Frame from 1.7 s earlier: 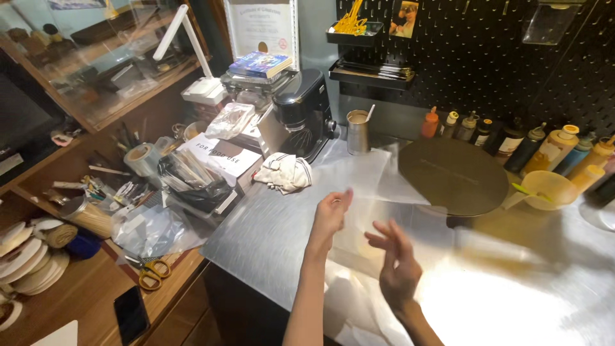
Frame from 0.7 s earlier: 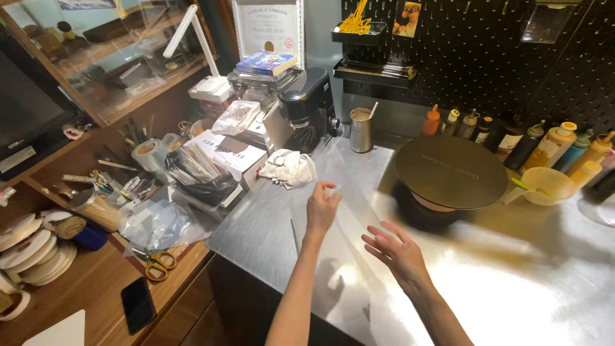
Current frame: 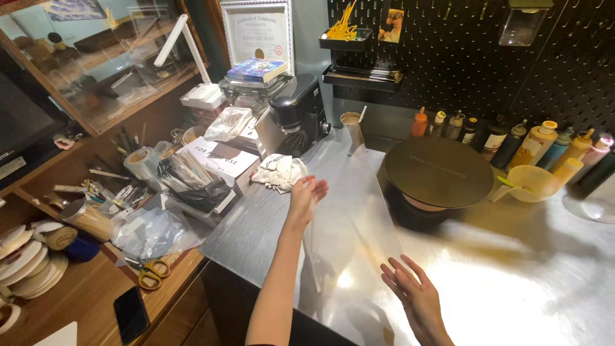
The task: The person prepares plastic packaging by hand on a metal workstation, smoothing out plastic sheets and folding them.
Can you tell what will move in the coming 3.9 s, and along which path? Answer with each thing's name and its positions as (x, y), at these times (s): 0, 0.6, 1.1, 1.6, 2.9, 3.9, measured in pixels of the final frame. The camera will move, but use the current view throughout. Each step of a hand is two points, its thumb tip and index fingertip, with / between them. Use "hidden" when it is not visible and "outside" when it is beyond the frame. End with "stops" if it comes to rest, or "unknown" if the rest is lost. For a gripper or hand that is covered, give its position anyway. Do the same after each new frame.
clear plastic packaging sheet: (351, 226) (358, 226) (367, 230) (375, 230) (375, 235) (389, 240)
thin crinkled protective film: hidden hidden hidden hidden (330, 217) (372, 184)
left hand: (313, 182)/(314, 177) (374, 177)/(361, 177) (357, 167)/(355, 174) (368, 172)/(368, 174) (337, 161)/(342, 166) (372, 183)/(367, 181)
right hand: (398, 271)/(400, 257) (384, 180)/(406, 132) (388, 180)/(397, 160) (377, 177)/(387, 164) (389, 188)/(390, 183) (376, 186)/(384, 172)

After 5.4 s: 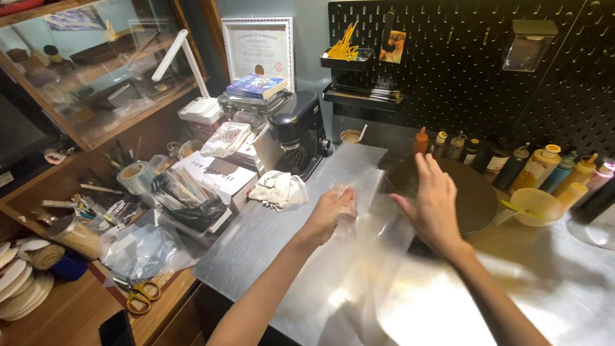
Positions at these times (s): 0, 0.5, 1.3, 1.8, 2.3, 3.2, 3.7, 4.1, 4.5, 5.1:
clear plastic packaging sheet: (360, 235) (346, 231) (373, 245) (373, 251) (380, 236) (433, 217) (401, 238) (325, 230) (342, 255) (311, 244)
thin crinkled protective film: (344, 211) (339, 231) (359, 221) (359, 236) (341, 235) (363, 264) (368, 276) (309, 222) (331, 232) (296, 254)
left hand: (352, 190)/(353, 200) (341, 198)/(337, 208) (364, 221)/(361, 202) (364, 220)/(363, 222) (333, 193)/(339, 194) (361, 249)/(384, 249) (372, 309)/(359, 285) (317, 195)/(308, 204) (344, 213)/(342, 215) (362, 243)/(355, 227)
right hand: (389, 196)/(413, 156) (367, 217)/(365, 196) (364, 223)/(371, 184) (379, 223)/(389, 183) (404, 215)/(399, 203) (435, 156)/(424, 163) (367, 177)/(367, 181) (338, 199)/(342, 200) (354, 219)/(345, 197) (356, 212)/(351, 214)

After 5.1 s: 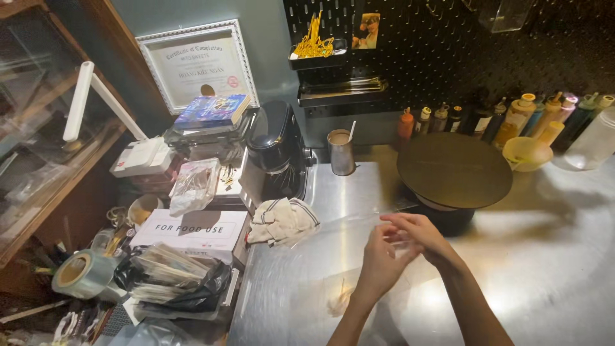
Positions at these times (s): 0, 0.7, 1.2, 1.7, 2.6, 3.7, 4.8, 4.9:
clear plastic packaging sheet: (356, 269) (441, 262) (486, 276) (488, 264) (524, 304) (591, 277) (511, 269) (512, 273)
thin crinkled protective film: (346, 288) (397, 288) (479, 329) (450, 330) hidden hidden hidden hidden
left hand: (417, 249)/(397, 233) (451, 249)/(449, 256) (549, 276)/(551, 288) (418, 314)/(395, 308) (525, 253)/(512, 272) (548, 242)/(547, 250) (492, 243)/(495, 222) (489, 231)/(489, 229)
right hand: (391, 216)/(380, 219) (433, 197)/(406, 204) (465, 209)/(441, 220) (505, 201)/(478, 206) (490, 212)/(469, 207) (531, 227)/(550, 223) (497, 203)/(487, 200) (496, 201)/(489, 209)

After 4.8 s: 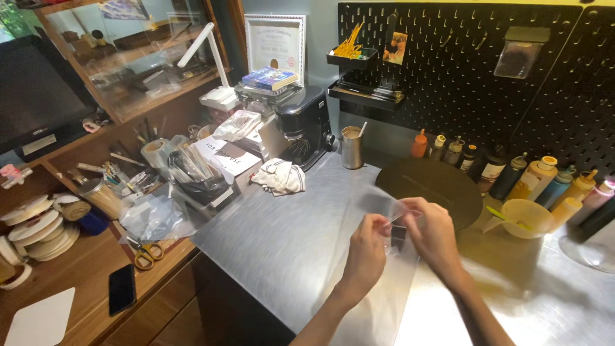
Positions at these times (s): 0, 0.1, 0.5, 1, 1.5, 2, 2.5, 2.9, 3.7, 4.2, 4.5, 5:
clear plastic packaging sheet: (380, 264) (376, 264) (373, 267) (384, 264) (389, 252) (404, 264) (406, 257) (425, 257) (422, 257) (418, 257) (422, 257) (409, 256)
thin crinkled protective film: hidden hidden hidden (386, 209) (379, 223) (376, 254) (379, 256) (388, 232) (404, 265) (405, 266) (402, 265) (427, 314)
left hand: (373, 236)/(383, 222) (375, 226)/(376, 224) (399, 233)/(393, 232) (377, 219)/(372, 238) (362, 222)/(358, 229) (368, 233)/(394, 213) (371, 202)/(374, 206) (364, 235)/(365, 232) (411, 265)/(397, 238) (410, 266)/(410, 253) (409, 263)/(423, 254) (429, 324)/(435, 311)
right hand: (402, 214)/(398, 209) (394, 207)/(390, 213) (394, 203)/(406, 235) (418, 194)/(411, 212) (435, 182)/(423, 205) (415, 199)/(418, 221) (413, 193)/(421, 210) (430, 181)/(435, 195) (390, 174)/(402, 191) (377, 177)/(402, 192) (375, 178)/(400, 190) (373, 173)/(388, 189)

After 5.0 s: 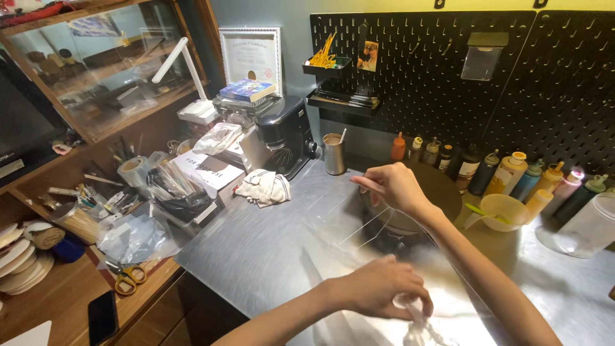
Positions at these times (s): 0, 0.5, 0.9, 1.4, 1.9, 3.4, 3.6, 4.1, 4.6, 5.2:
clear plastic packaging sheet: (394, 259) (381, 255) (368, 258) (374, 263) (380, 258) (372, 260) (382, 264) (404, 258) (390, 265) (390, 264)
thin crinkled protective film: (415, 317) (386, 245) (355, 205) (361, 213) (376, 230) (382, 231) (373, 226) (379, 224) (381, 232) (383, 240)
left hand: (417, 327)/(422, 314) (372, 255)/(370, 234) (359, 223)/(352, 209) (384, 229)/(381, 214) (390, 237)/(393, 233) (396, 235)/(394, 229) (382, 215)/(379, 215) (387, 218)/(383, 220) (386, 238)/(384, 236) (383, 238)/(381, 236)
right hand: (354, 180)/(369, 195) (402, 158)/(385, 166) (381, 203)/(378, 197) (378, 197)/(366, 201) (387, 188)/(371, 189) (379, 180)/(360, 189) (374, 203)/(363, 212) (384, 203)/(381, 207) (380, 207)/(378, 214) (380, 204)/(375, 204)

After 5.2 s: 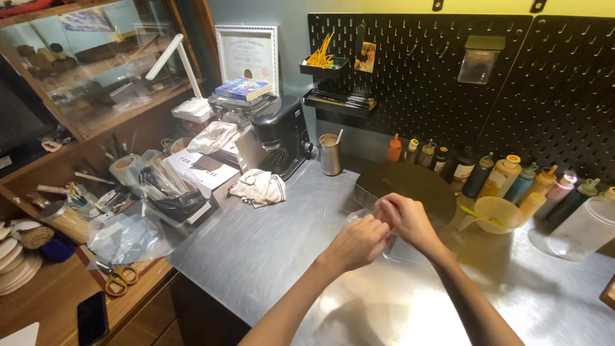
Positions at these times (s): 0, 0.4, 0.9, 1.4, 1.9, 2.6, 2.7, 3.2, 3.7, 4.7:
clear plastic packaging sheet: (389, 264) (383, 269) (391, 249) (399, 241) (394, 232) (400, 215) (393, 209) (378, 236) (388, 243) (385, 238)
thin crinkled protective film: (382, 240) (378, 242) (383, 235) (386, 238) (378, 239) (369, 250) (375, 248) (317, 239) (337, 241) (344, 210)
left hand: (383, 238)/(380, 236) (368, 233)/(370, 234) (376, 241)/(370, 240) (387, 252)/(372, 245) (367, 250)/(361, 235) (366, 260)/(354, 250) (349, 254)/(348, 245) (316, 225)/(310, 242) (330, 260)/(332, 260) (342, 208)/(336, 221)
right hand: (380, 204)/(374, 204) (379, 226)/(375, 222) (395, 206)/(391, 205) (404, 192)/(397, 191) (403, 194)/(398, 186) (407, 214)/(404, 203) (419, 216)/(418, 206) (395, 210)/(397, 205) (363, 186)/(365, 182) (375, 209)/(388, 199)

